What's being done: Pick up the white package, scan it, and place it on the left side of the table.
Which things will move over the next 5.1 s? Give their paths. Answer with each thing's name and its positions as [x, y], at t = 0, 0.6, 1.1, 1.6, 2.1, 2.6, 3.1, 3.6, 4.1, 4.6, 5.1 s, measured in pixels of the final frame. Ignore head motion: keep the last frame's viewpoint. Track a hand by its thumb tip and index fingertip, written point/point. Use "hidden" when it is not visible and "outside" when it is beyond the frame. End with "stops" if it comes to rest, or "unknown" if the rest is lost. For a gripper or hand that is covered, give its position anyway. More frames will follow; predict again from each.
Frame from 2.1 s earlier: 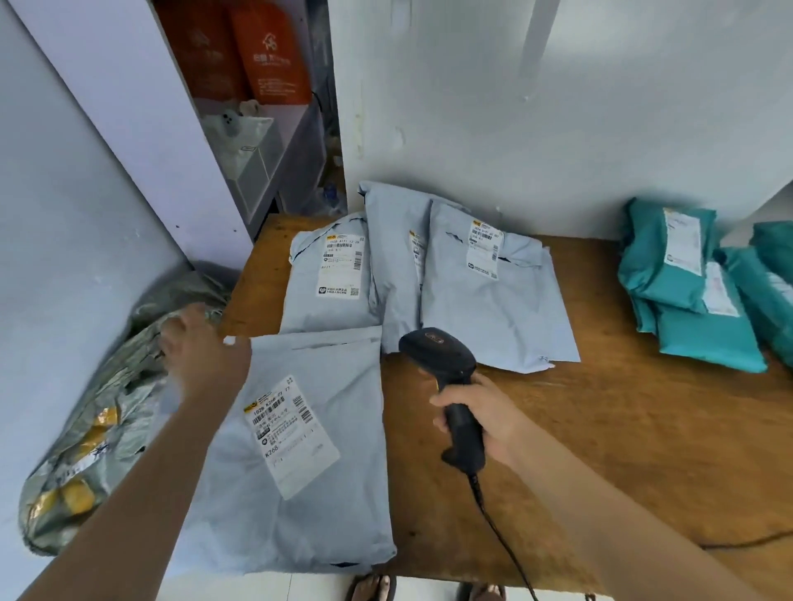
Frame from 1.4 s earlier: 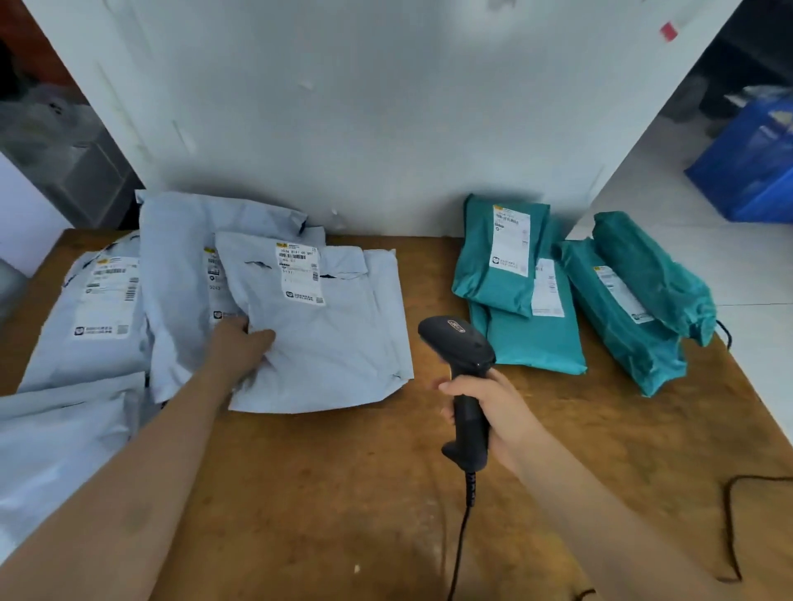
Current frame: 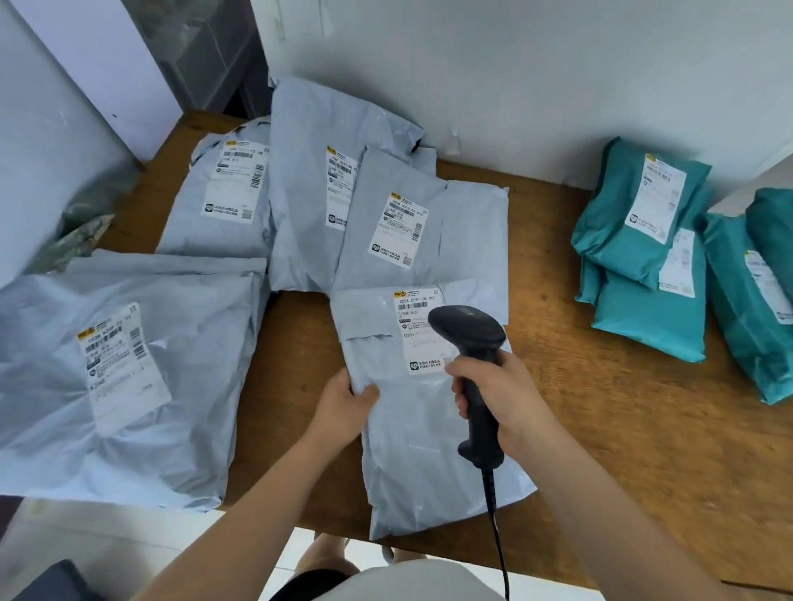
black barcode scanner: [477, 378] [387, 373] [409, 375] [539, 376] [599, 425] [495, 418] [450, 423] [461, 420] [469, 389] [555, 383] [577, 381]
white mailer package: [424, 406] [58, 385] [137, 382] [101, 387] stops
white mailer package: [424, 235] [424, 235] [424, 235] [433, 240] [439, 248] [440, 386] [439, 385] [417, 397] [338, 423] [347, 419] [347, 419]
white mailer package: [322, 186] [322, 186] [322, 186] [322, 186] [322, 186] [322, 186] [322, 186] [322, 186] [322, 186] [386, 192] [476, 316]
left hand: [376, 383]/[380, 369] outside [120, 312]/[60, 294] [389, 275]/[356, 263] [395, 282]/[377, 261] [380, 407]/[352, 391] [370, 386]/[353, 393] [342, 396]/[341, 398] [322, 282]/[293, 258] [382, 202]/[375, 198] [434, 349]/[427, 342]
right hand: [447, 369]/[451, 367] [340, 363]/[360, 376] [365, 363]/[382, 378] [495, 352]/[508, 360] [553, 395]/[565, 408] [458, 398]/[466, 399] [419, 401]/[414, 403] [430, 402]/[433, 402] [434, 373]/[443, 378] [515, 361]/[527, 366] [538, 361]/[548, 364]

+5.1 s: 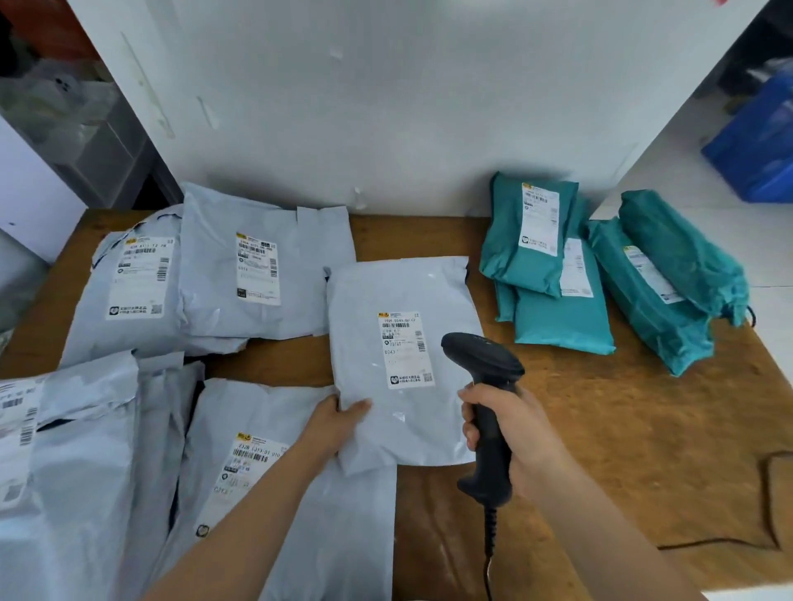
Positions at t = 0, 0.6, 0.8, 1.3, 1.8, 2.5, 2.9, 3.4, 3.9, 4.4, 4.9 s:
black barcode scanner: [491, 409] [452, 393] [456, 392] [427, 386] [419, 402] [423, 384] [454, 385] [509, 377] [430, 430] [431, 419] [432, 419]
white mailer package: [404, 359] [404, 358] [404, 360] [288, 471] [291, 472] [278, 500] stops
white mailer package: [266, 270] [266, 270] [266, 270] [266, 270] [266, 270] [266, 270] [288, 270] [371, 348] [401, 381] stops
left hand: [370, 401]/[364, 394] [369, 401]/[361, 399] [362, 404]/[354, 388] [191, 506]/[172, 454] [266, 419]/[235, 392] [212, 305]/[181, 265] [247, 280]/[229, 272] [321, 370]/[319, 346] [338, 417]/[337, 379] [339, 423]/[340, 392] [339, 426]/[345, 394]
right hand: [454, 397]/[463, 398] [421, 386]/[427, 386] [426, 385]/[434, 387] [395, 376]/[407, 384] [387, 392]/[396, 396] [388, 373]/[397, 375] [419, 371]/[429, 373] [475, 362]/[483, 366] [396, 419]/[402, 419] [398, 410]/[398, 407] [401, 410]/[400, 407]

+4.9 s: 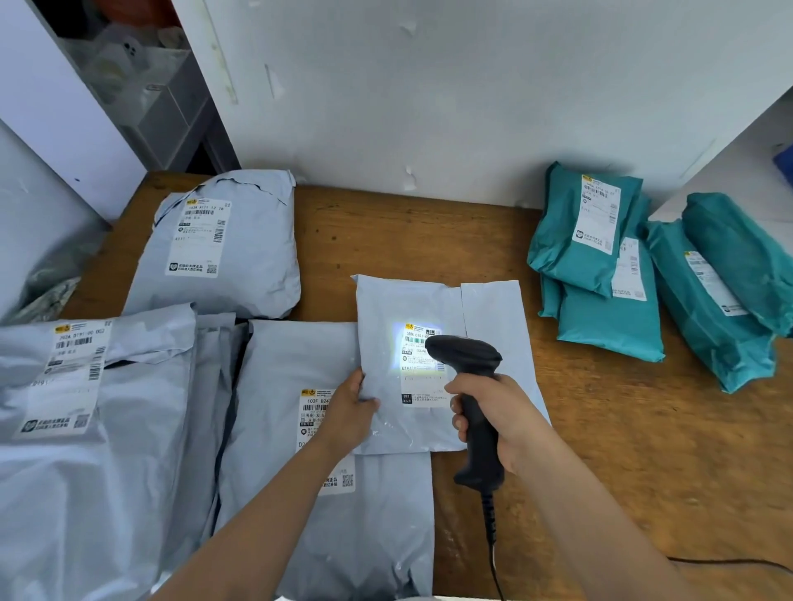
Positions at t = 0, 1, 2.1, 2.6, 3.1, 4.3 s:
black barcode scanner: [475, 403] [480, 402] [469, 393] [490, 379] [464, 380] [639, 541]
white mailer package: [444, 363] [444, 364] [335, 447] [323, 451] stops
white mailer package: [221, 248] [221, 248] [221, 248] [246, 235] [259, 227] [506, 444]
left hand: [375, 400]/[383, 370] [374, 402]/[381, 371] [367, 408]/[348, 399] unknown
right hand: [444, 390]/[442, 388] [446, 389]/[448, 390] [432, 381]/[441, 383] [452, 364]/[461, 375] [428, 367]/[439, 372] [589, 510]/[603, 518]

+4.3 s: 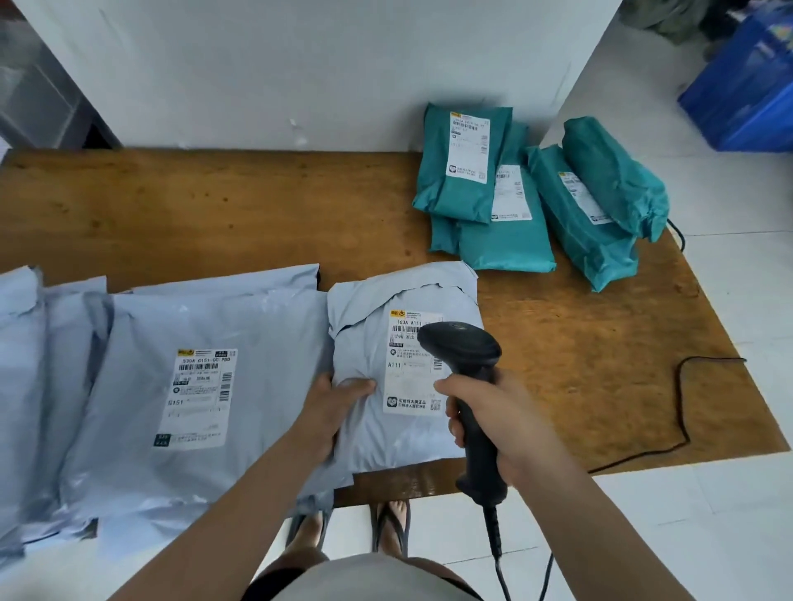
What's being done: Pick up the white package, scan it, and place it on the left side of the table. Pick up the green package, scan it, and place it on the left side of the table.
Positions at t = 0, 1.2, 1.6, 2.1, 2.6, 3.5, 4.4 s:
black barcode scanner: [472, 403] [489, 380] [445, 361] [409, 360] [567, 321] [684, 275] [509, 395]
white mailer package: [403, 366] [405, 363] [227, 394] [230, 391] [208, 362] stops
small green package: [462, 161] [462, 161] [462, 161] [462, 161] [462, 161] [443, 203] [419, 381]
left hand: [382, 382]/[359, 374] [374, 366]/[369, 355] [160, 429]/[138, 404] [278, 367]/[259, 344] [393, 230]/[376, 203] [442, 217]/[424, 220] [420, 391]/[394, 378]
right hand: [433, 387]/[444, 390] [444, 361]/[451, 363] [402, 344]/[417, 351] [364, 349]/[380, 366] [519, 303]/[538, 316] [635, 275]/[667, 281] [467, 387]/[480, 393]

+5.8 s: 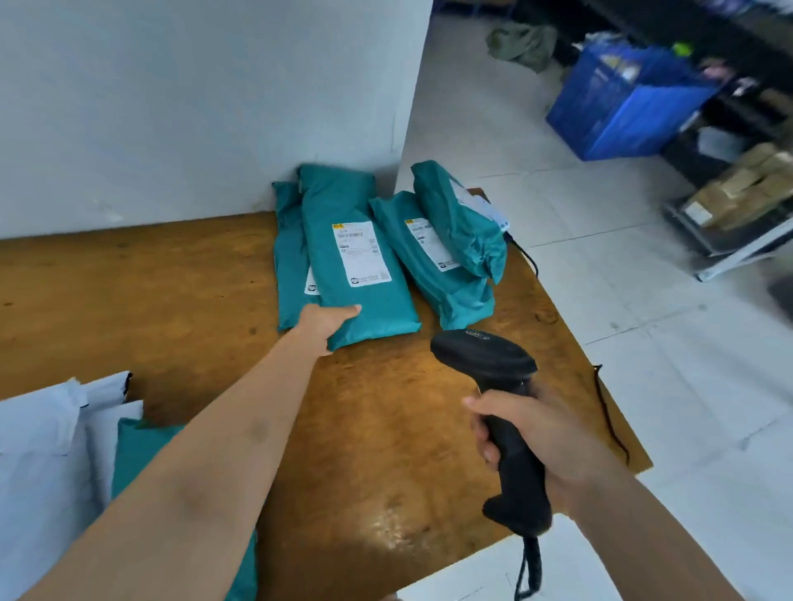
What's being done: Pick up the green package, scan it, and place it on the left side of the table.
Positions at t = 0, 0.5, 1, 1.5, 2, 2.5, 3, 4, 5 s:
black barcode scanner: [507, 421] [470, 420] [432, 456] [431, 466] [407, 450] [387, 450] [455, 415] [429, 453] [435, 442]
long green package: [356, 257] [369, 374] [370, 424] [370, 424] [192, 507] [204, 509] [198, 505] stops
flat green package: [292, 260] [292, 260] [292, 260] [292, 260] [292, 260] [292, 260] [292, 260] [335, 428] [334, 420]
left hand: [364, 305]/[328, 312] [366, 452]/[349, 437] [340, 449]/[318, 460] [350, 449]/[330, 450] [144, 533]/[126, 504] [198, 504]/[107, 519] [292, 338]/[276, 314] [347, 494]/[295, 456] [347, 442]/[346, 422]
right hand: [456, 403]/[473, 410] [426, 408]/[442, 415] [392, 445]/[404, 450] [389, 453]/[397, 460] [365, 443]/[383, 452] [341, 446]/[358, 452] [411, 400]/[425, 407] [389, 447]/[400, 450] [394, 425]/[409, 435]

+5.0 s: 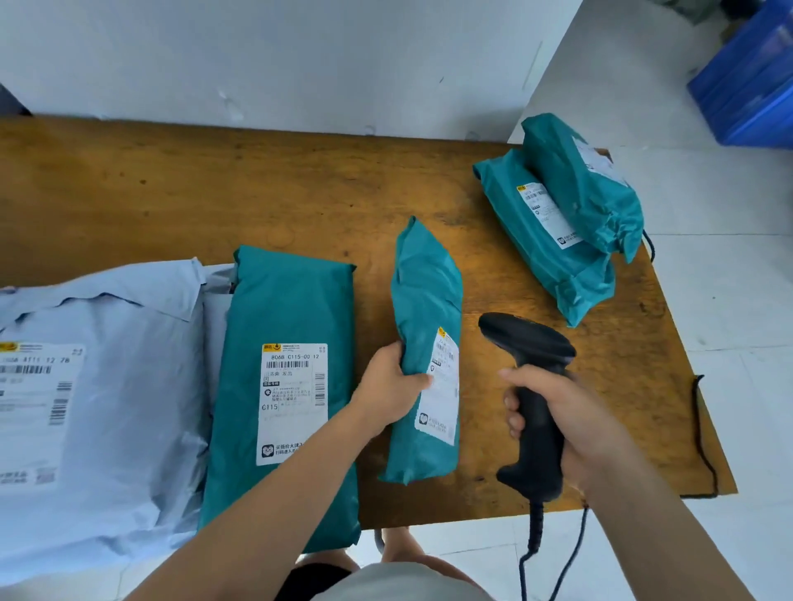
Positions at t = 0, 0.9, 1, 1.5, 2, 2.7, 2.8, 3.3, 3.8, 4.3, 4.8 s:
black barcode scanner: [535, 399] [558, 381] [599, 381] outside outside [576, 405] [571, 405] [574, 406] [677, 398] outside [645, 415]
flat green package: [425, 353] [278, 383] [287, 393] stops
crumpled green package: [584, 183] [584, 183] [584, 183] [616, 185] [567, 260] [474, 377] [475, 378] [465, 382] [431, 387] stops
narrow green package: [546, 233] [546, 233] [546, 233] [546, 233] [546, 233] [546, 233] [546, 233] [546, 233] [546, 233] [539, 256] [522, 384]
left hand: [428, 378]/[429, 359] [362, 332]/[339, 283] [423, 289]/[402, 241] [656, 182]/[612, 196] [563, 319]/[572, 309] [471, 380]/[451, 392] [470, 381]/[456, 396] [446, 388]/[447, 387] [542, 295]/[505, 309] [549, 268]/[544, 261] [515, 392]/[488, 417]
right hand: [492, 372]/[508, 385] [509, 359]/[528, 373] [548, 355]/[568, 373] outside [769, 307]/[788, 324] [529, 393]/[552, 407] [526, 392]/[545, 404] [528, 395]/[547, 402] [623, 380]/[643, 387] [735, 361]/[763, 382] [597, 402]/[622, 415]

